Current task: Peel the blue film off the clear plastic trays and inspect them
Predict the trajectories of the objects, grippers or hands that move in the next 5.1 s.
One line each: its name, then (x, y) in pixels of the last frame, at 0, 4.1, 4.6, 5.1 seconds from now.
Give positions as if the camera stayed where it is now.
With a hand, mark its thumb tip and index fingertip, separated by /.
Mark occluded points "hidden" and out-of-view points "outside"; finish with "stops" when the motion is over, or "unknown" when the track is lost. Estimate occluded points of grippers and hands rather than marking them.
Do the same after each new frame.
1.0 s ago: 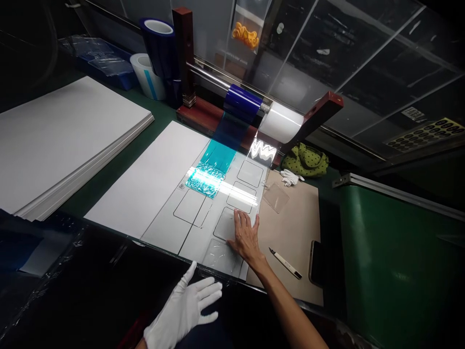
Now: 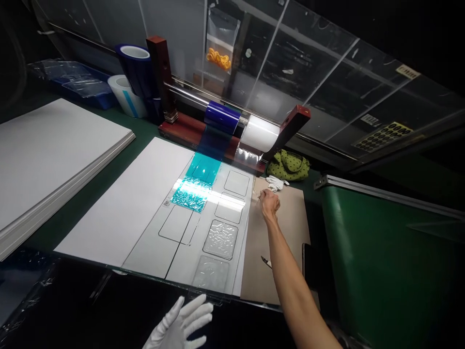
slim utility knife: (267, 263) (298, 291) outside outside
clear plastic tray: (261, 198) hidden outside outside
right hand: (263, 192)/(260, 195) (295, 285)/(283, 284) outside unknown

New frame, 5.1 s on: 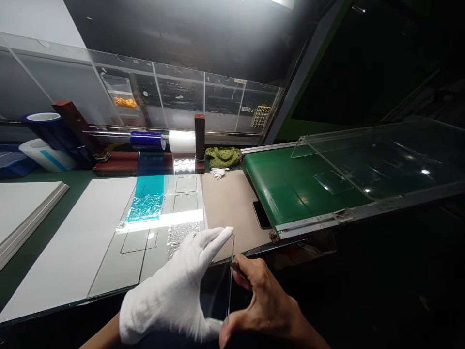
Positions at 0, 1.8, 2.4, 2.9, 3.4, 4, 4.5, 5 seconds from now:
slim utility knife: (238, 269) (232, 219) (242, 228) stops
clear plastic tray: (219, 283) (167, 266) (173, 220) (184, 204) stops
left hand: (228, 338)/(231, 230) (183, 258)/(141, 241) (167, 223)/(141, 206) (149, 248)/(113, 245) (151, 243)/(122, 241) (135, 207)/(122, 207) unknown
right hand: outside/(223, 277) (236, 224)/(230, 213) (178, 238)/(173, 205) (190, 209)/(186, 186) (190, 207)/(185, 185) (186, 206)/(186, 184) (192, 219)/(195, 199) (172, 205)/(175, 205)

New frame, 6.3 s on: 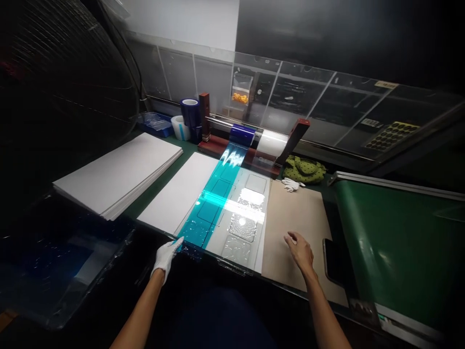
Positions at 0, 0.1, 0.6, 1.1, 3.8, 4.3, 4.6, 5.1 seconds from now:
slim utility knife: (292, 246) (292, 245) (292, 241) (239, 235) (260, 225) (246, 211) (264, 217) (268, 245)
clear plastic tray: (236, 250) (236, 250) (236, 250) (236, 250) (208, 203) hidden hidden hidden
left hand: (184, 238)/(182, 240) (185, 238)/(182, 240) (194, 237)/(189, 230) (215, 245)/(226, 234) (222, 200)/(222, 197) unknown
right hand: (284, 237)/(285, 235) (298, 244)/(300, 241) (295, 244)/(293, 245) (240, 232)/(238, 236) (259, 219)/(256, 220) (244, 202)/(243, 208) (260, 210)/(259, 215) (272, 239)/(271, 240)

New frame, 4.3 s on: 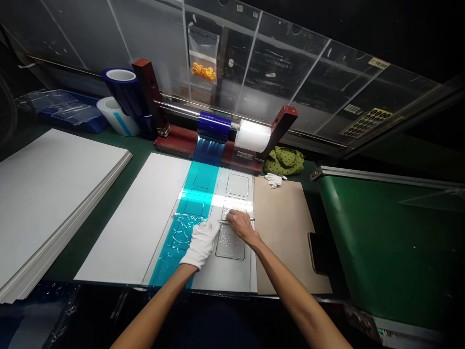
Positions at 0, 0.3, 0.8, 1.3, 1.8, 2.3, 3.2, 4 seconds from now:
slim utility knife: (231, 221) (251, 224) (257, 253) (252, 256) (258, 253) (255, 252) (258, 233) (271, 229)
clear plastic tray: (231, 243) (231, 243) (231, 243) (234, 240) (211, 215) (190, 182) hidden hidden
clear film strip: (238, 186) (238, 186) (238, 186) (238, 186) (238, 186) (238, 186) (236, 189) (243, 210)
right hand: (229, 217)/(229, 223) (248, 222)/(247, 228) (265, 255)/(263, 255) (256, 264)/(256, 267) (266, 261)/(266, 263) (259, 253)/(259, 255) (262, 228)/(259, 229) (281, 241)/(279, 233)

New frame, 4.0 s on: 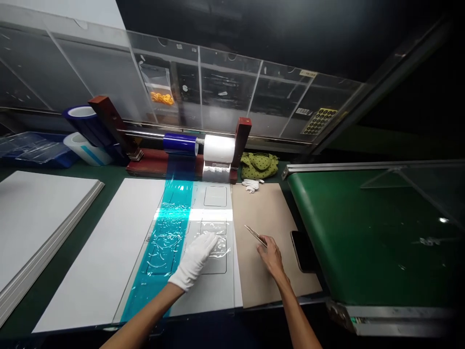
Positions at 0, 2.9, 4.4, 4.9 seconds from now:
slim utility knife: (256, 236) (262, 249) stops

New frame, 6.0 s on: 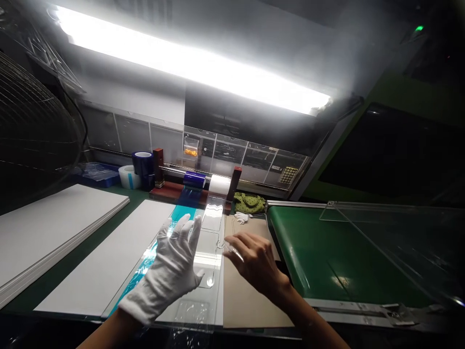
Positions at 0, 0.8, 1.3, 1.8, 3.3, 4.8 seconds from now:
slim utility knife: (245, 263) (245, 263) (245, 263) (245, 263) (237, 250) (245, 337)
clear plastic tray: (190, 242) (185, 272) (184, 254) (183, 281) (165, 294) (229, 345)
clear plastic tray: (243, 254) (231, 269) (228, 250) (229, 273) (237, 236) (237, 236)
left hand: (203, 266)/(197, 219) (203, 300)/(184, 240) (182, 282)/(195, 233) (184, 311)/(193, 246) (183, 304)/(171, 276) outside/(239, 287)
right hand: (228, 250)/(227, 242) (232, 309)/(229, 237) (230, 281)/(216, 225) (230, 307)/(226, 241) (241, 249)/(243, 251) outside

